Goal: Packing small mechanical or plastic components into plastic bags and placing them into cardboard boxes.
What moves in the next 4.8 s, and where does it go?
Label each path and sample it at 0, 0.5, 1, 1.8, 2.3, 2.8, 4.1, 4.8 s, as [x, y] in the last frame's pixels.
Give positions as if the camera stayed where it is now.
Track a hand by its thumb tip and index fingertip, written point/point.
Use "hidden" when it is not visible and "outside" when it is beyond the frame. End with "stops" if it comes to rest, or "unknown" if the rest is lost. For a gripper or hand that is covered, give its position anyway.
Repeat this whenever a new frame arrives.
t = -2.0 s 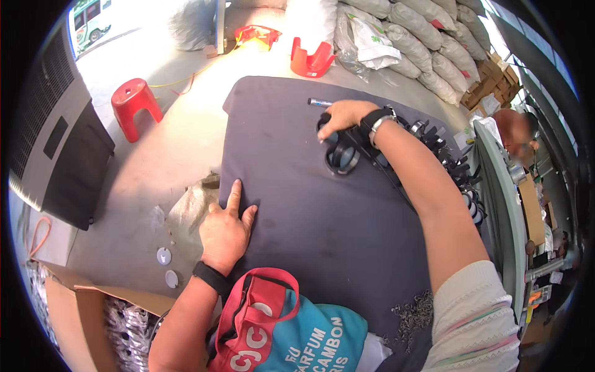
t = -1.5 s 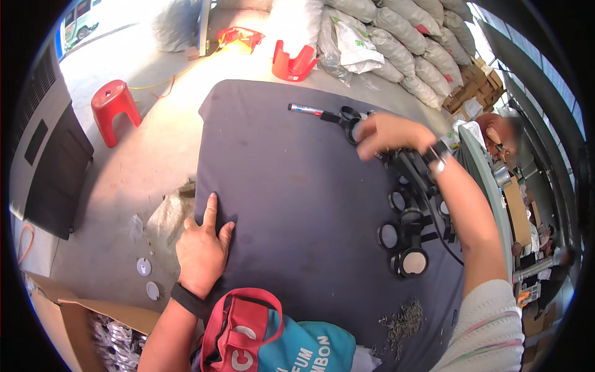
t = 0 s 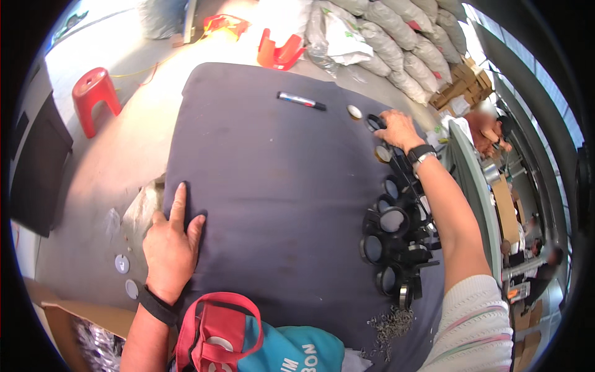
small white and yellow roll: [383, 153] [383, 153] [390, 163] [365, 131] stops
bunch of round black lids: [377, 124] [393, 140] [402, 155] [407, 168] [410, 190] [416, 188] hidden hidden
cardboard box of bagged lids: [88, 339] [88, 339] [88, 339] [88, 339] [88, 339] [88, 339] [88, 339] outside
left hand: [197, 218]/[180, 184] [198, 216]/[182, 181] [199, 214]/[186, 181] [197, 215]/[183, 180] [194, 215]/[181, 182] [196, 199]/[185, 173] outside outside
right hand: [379, 134]/[383, 119] [405, 164]/[401, 147] [403, 164]/[403, 162] [396, 178]/[405, 158] [404, 203]/[411, 178] [446, 195]/[447, 183] outside/[412, 356] [402, 369]/[408, 348]

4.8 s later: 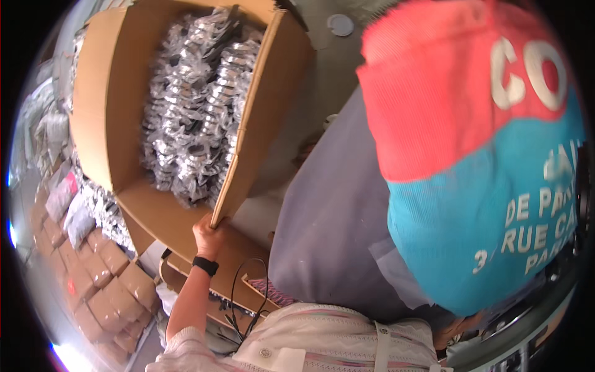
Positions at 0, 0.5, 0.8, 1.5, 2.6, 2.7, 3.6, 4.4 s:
round black lid with steel rim: [556, 262] [556, 262] [556, 262] [556, 262] [556, 262] [556, 262] [556, 262] [567, 225]
cardboard box of bagged lids: [195, 116] [217, 101] [186, 114] [185, 126] stops
left hand: [227, 218]/[222, 219] [238, 174]/[233, 166] [222, 176]/[214, 165] [370, 266]/[398, 256] [350, 228]/[368, 196] [346, 225]/[359, 196] outside [485, 239]/[491, 224]
right hand: [463, 316]/[483, 303] [462, 303]/[481, 304] [392, 298]/[395, 293] [380, 289]/[372, 289] [481, 318]/[476, 320] [478, 313]/[474, 315] [489, 320]/[492, 320] [563, 226]/[565, 228]

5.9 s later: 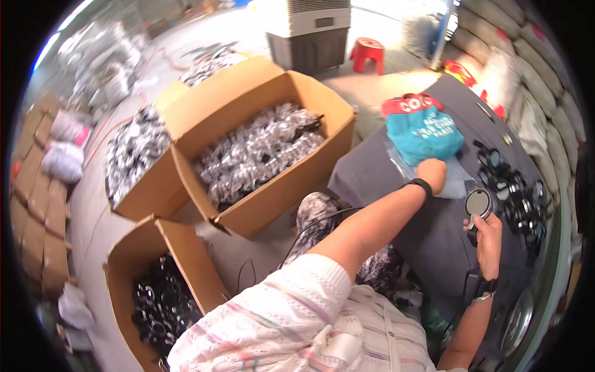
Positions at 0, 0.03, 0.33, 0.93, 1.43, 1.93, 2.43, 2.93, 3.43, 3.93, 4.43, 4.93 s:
round black lid with steel rim: [478, 204] [474, 197] [453, 186] [469, 215] [449, 216] [455, 210] [498, 261] hidden hidden hidden [501, 269] [501, 269]
round black lid with steel rim: [484, 173] [484, 173] [484, 173] [484, 173] [484, 173] [484, 173] [484, 173] [484, 172] [480, 173] [495, 163] [466, 199] [466, 222]
clear plastic bag: hidden hidden hidden [448, 201] [447, 203] [463, 207] [498, 259] hidden hidden hidden [503, 265] [503, 265]
clear plastic bag: hidden hidden hidden hidden hidden hidden hidden hidden [441, 178] [439, 179] [442, 209] [467, 219]
left hand: [434, 172]/[433, 175] [435, 172]/[436, 175] [429, 167]/[426, 171] [445, 190]/[435, 191] [444, 188]/[437, 194] [460, 232]/[450, 228] [437, 201]/[438, 194] [426, 185]/[424, 185] [429, 179]/[426, 179] [429, 176]/[427, 175] [451, 197]/[451, 199] [456, 257]/[454, 256]
right hand: [474, 215]/[471, 211] [473, 208]/[470, 204] [448, 191]/[447, 193] [458, 232]/[461, 215] [437, 232]/[436, 230] [442, 236]/[450, 220] [494, 270]/[497, 264] [488, 185]/[486, 184] [477, 187]/[480, 181] [493, 182]/[494, 176] [462, 217]/[458, 202] [464, 237]/[468, 220]

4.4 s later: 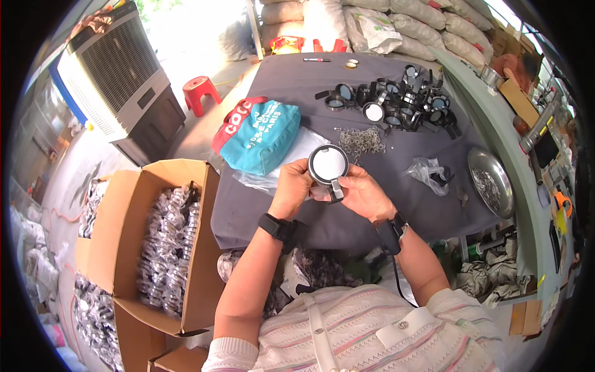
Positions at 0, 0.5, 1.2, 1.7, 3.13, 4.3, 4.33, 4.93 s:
round black lid with steel rim: [328, 164] [352, 178] [406, 174] stops
round black lid with steel rim: [374, 113] [374, 113] [371, 112] [367, 111] [362, 177] [332, 141] [334, 141] [335, 160]
clear plastic bag: [316, 189] [345, 177] [402, 172] stops
clear plastic bag: hidden hidden hidden [299, 146] [313, 146] [301, 159] [303, 159] [306, 165]
left hand: [322, 168]/[323, 169] [367, 213]/[364, 213] [300, 175]/[300, 177] [300, 166]/[294, 168] [305, 172]/[301, 172] [297, 164]/[286, 164] [299, 163]/[288, 163] [286, 160]/[288, 164]
right hand: [341, 178]/[328, 169] [361, 189]/[355, 171] [377, 123]/[379, 122] [371, 122]/[370, 120] [375, 198]/[375, 193] [330, 163]/[326, 160] [332, 164]/[327, 159] [334, 165]/[328, 165]

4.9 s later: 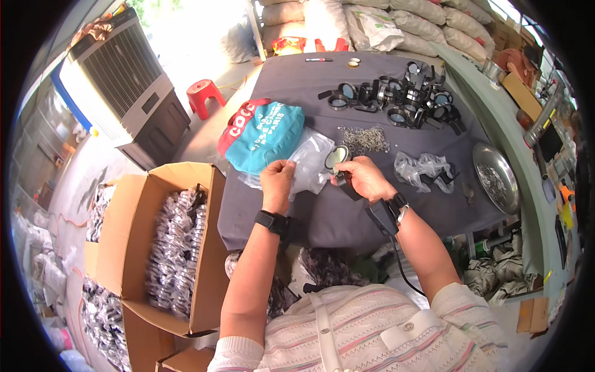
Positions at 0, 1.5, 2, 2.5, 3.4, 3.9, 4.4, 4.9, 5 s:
round black lid with steel rim: [338, 159] [382, 172] [414, 169] stops
round black lid with steel rim: [337, 101] [337, 101] [337, 101] [339, 100] [341, 179] [359, 180] [399, 162] [380, 156] [380, 156]
clear plastic bag: [310, 166] [381, 176] [411, 168] stops
clear plastic bag: hidden [336, 187] [325, 188] [326, 184] [332, 204] [357, 179] [395, 163] [377, 153] [377, 153]
left hand: [291, 161]/[294, 164] [364, 210]/[351, 201] [338, 215]/[338, 213] [332, 203]/[329, 202] [333, 185]/[341, 181] [373, 215]/[373, 212] [317, 182]/[312, 180] [306, 178]/[308, 176] [305, 175]/[306, 173]
right hand: [339, 164]/[333, 165] [391, 186]/[389, 181] [389, 144]/[387, 143] [341, 106]/[342, 105] [356, 194]/[343, 186] [368, 194]/[365, 181] [401, 159]/[399, 156] [350, 94]/[351, 93] [348, 91]/[348, 90]

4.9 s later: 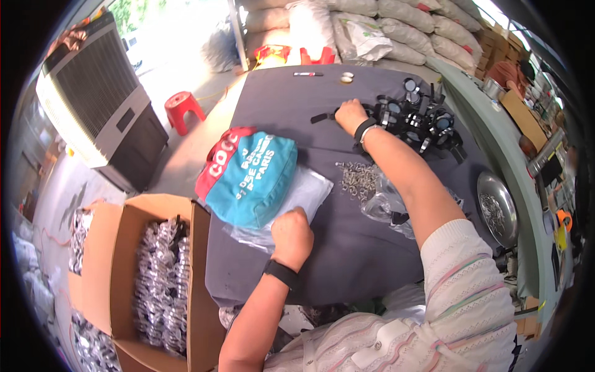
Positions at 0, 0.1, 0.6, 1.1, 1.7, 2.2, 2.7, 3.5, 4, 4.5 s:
round black lid with steel rim: [340, 113] [335, 113] [370, 205] [363, 258] [337, 243] [328, 248] [360, 204] [421, 209] stops
round black lid with steel rim: hidden hidden hidden hidden hidden hidden hidden hidden [386, 107] [348, 259]
clear plastic bag: [302, 200] [303, 198] [303, 200] [315, 234] [324, 269] [321, 264] [352, 219] [421, 216] stops
clear plastic bag: hidden hidden hidden hidden hidden hidden hidden [294, 226] [285, 235] [286, 247]
left hand: [298, 224]/[300, 223] [297, 221]/[298, 219] [294, 211]/[297, 212] [298, 224]/[298, 226] [325, 231]/[325, 228] [319, 236]/[321, 242] [314, 241]/[310, 234] [307, 241]/[305, 244] stops
right hand: [343, 117]/[344, 116] [342, 114]/[342, 113] [370, 226]/[380, 222] [372, 262]/[371, 259] [347, 259]/[334, 245] [329, 257]/[325, 243] [371, 212]/[362, 205] [406, 152]/[402, 146] [384, 112]/[391, 110] [366, 258]/[364, 253]

